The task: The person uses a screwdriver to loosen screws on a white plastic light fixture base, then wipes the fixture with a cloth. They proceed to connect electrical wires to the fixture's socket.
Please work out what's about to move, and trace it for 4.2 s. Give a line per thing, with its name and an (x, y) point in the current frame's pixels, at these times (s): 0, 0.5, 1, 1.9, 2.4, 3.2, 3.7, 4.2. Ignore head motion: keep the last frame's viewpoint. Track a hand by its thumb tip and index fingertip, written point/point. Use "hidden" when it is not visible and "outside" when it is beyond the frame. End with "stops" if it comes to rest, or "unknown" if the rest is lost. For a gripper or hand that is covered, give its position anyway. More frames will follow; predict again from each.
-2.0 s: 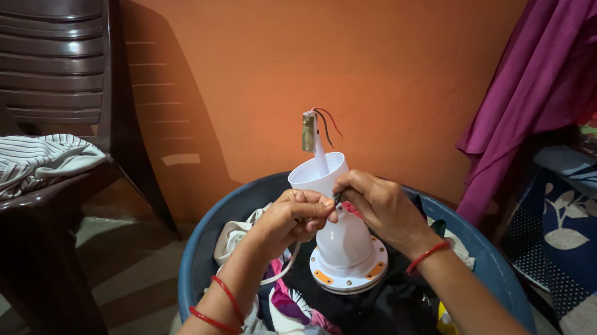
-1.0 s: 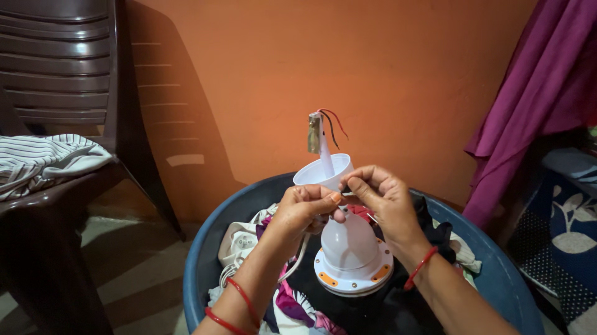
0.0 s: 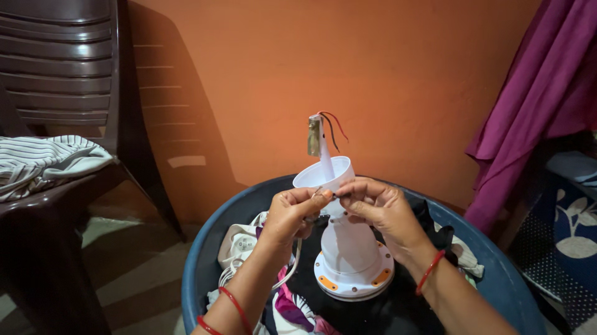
white power cord: (297, 259) (294, 259) (305, 263) (301, 262) (301, 257) (318, 235) (323, 238) (233, 272)
piece of black electrical tape: (335, 195) (339, 176) (325, 181) (324, 183) (319, 177) (348, 217) (356, 224) (344, 222)
left hand: (326, 197)/(328, 203) (315, 186)/(321, 195) (320, 188)/(324, 196) (319, 187)/(326, 195) (319, 189)/(319, 193) (342, 218)/(341, 223) (345, 226)/(339, 230) (330, 225)/(328, 230)
right hand: (346, 201)/(340, 195) (355, 191)/(346, 177) (334, 210)/(328, 184) (338, 202)/(329, 181) (330, 210)/(324, 179) (355, 209)/(351, 201) (365, 211)/(357, 212) (383, 205)/(372, 208)

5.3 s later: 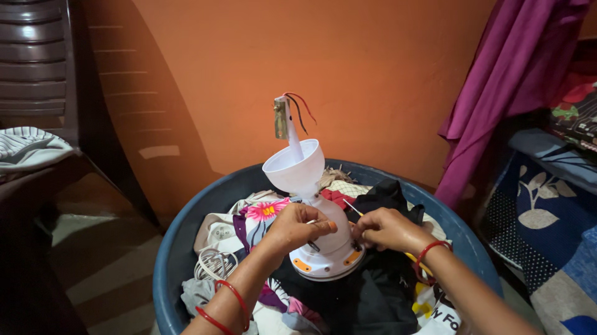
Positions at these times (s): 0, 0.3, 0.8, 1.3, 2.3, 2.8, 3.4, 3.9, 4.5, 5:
white power cord: (215, 264) (209, 264) (262, 238) (208, 261) (283, 168) (289, 169) (288, 172) (289, 179) (289, 182) (296, 180)
red fixture wire: (305, 102) (305, 102) (305, 102) (305, 102) (298, 114) (293, 118) (294, 120) stops
left hand: (333, 227)/(330, 234) (323, 195)/(318, 216) (284, 169)/(286, 172) (291, 166)/(293, 175) (286, 147)/(288, 142) (289, 148)/(296, 141) (289, 153)/(297, 149) (297, 153)/(298, 152) (296, 156)/(299, 156) (296, 152)/(296, 151)
right hand: (364, 236)/(356, 238) (363, 232)/(360, 228) (342, 150)/(339, 145) (318, 136)/(324, 123) (316, 127)/(305, 128) (313, 129)/(301, 129) (307, 134)/(300, 135) (305, 135)/(300, 137) (307, 147)/(301, 149) (308, 158)/(303, 152)

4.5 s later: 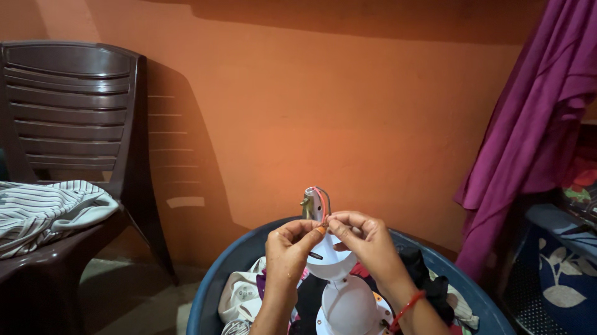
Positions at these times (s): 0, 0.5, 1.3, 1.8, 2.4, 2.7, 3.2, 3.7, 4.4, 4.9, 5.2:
white power cord: (312, 254) (319, 253) (312, 257) (305, 252) (306, 297) (308, 293) (291, 288) (322, 255) (306, 282) (309, 287) (309, 288)
left hand: (320, 229)/(323, 228) (321, 226)/(320, 224) (323, 224)/(322, 223) (315, 222)/(320, 226) (313, 227)/(314, 233) (318, 227)/(319, 233) (318, 233)/(318, 233) (318, 229)/(314, 228) (323, 226)/(323, 229) (321, 241)/(320, 227) (318, 242)/(319, 223)
right hand: (332, 222)/(326, 221) (332, 233)/(327, 225) (337, 250)/(325, 219) (336, 234)/(334, 214) (329, 223)/(317, 221) (329, 219)/(321, 223) (326, 221)/(322, 228) (326, 219)/(330, 220) (333, 218)/(324, 223) (326, 220)/(325, 222) (336, 220)/(327, 216)

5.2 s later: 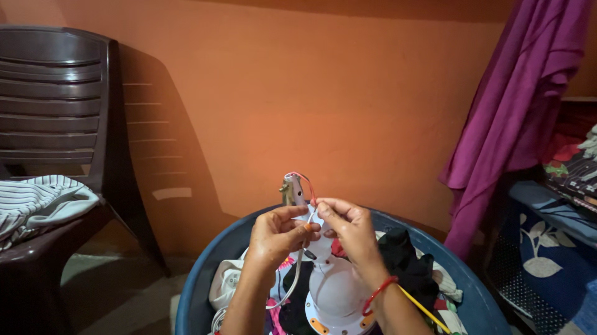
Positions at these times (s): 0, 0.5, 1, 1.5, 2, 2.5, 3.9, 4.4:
piece of black electrical tape: (371, 304) (371, 304) (371, 303) (369, 302) (353, 226) (309, 211) (309, 213) (306, 215)
left hand: (305, 229)/(306, 210) (308, 226)/(307, 212) (306, 218)/(305, 209) (304, 220)/(306, 208) (305, 213)/(306, 205) (312, 216)/(311, 212) (303, 214)/(296, 210) (306, 214)/(300, 214)
right hand: (322, 205)/(314, 202) (348, 220)/(342, 215) (372, 305)/(374, 295) (371, 305)/(374, 298) (361, 227)/(357, 222) (322, 214)/(319, 212) (316, 217)/(319, 216) (314, 212)/(311, 215)

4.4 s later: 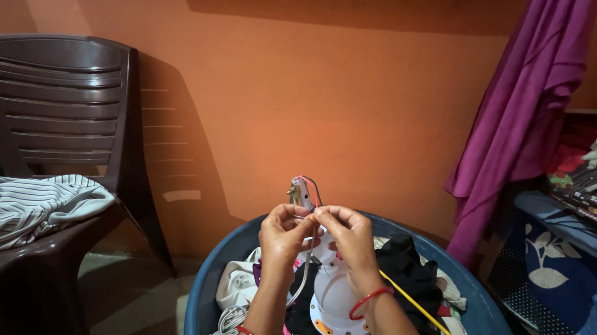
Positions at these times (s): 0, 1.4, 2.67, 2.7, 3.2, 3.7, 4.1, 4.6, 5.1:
right hand: (321, 212)/(317, 216) (331, 214)/(328, 205) (329, 212)/(324, 206) (326, 214)/(325, 203) (331, 204)/(331, 201) (326, 216)/(325, 207) (324, 214)/(325, 209) (323, 213)/(322, 209) (319, 212)/(319, 213)

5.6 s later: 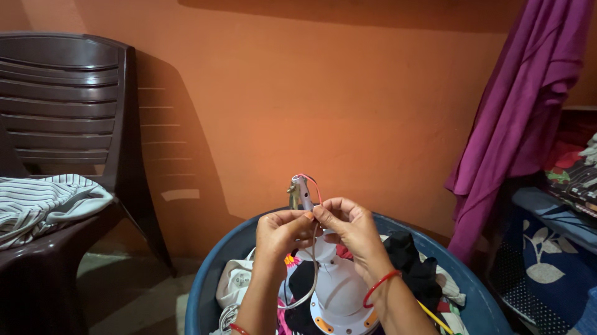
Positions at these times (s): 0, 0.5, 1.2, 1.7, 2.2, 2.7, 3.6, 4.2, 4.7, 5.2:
left hand: (309, 214)/(315, 217) (310, 214)/(314, 213) (320, 225)/(317, 213) (316, 216)/(322, 209) (311, 208)/(316, 210) (316, 209)/(319, 208) (313, 208)/(317, 206) stops
right hand: (320, 208)/(321, 213) (325, 205)/(324, 204) (324, 212)/(328, 202) (330, 213)/(327, 201) (327, 211)/(326, 202) (329, 210)/(325, 203) (323, 203)/(326, 192) (334, 192)/(332, 189) (317, 200)/(319, 205) (320, 202)/(325, 195)

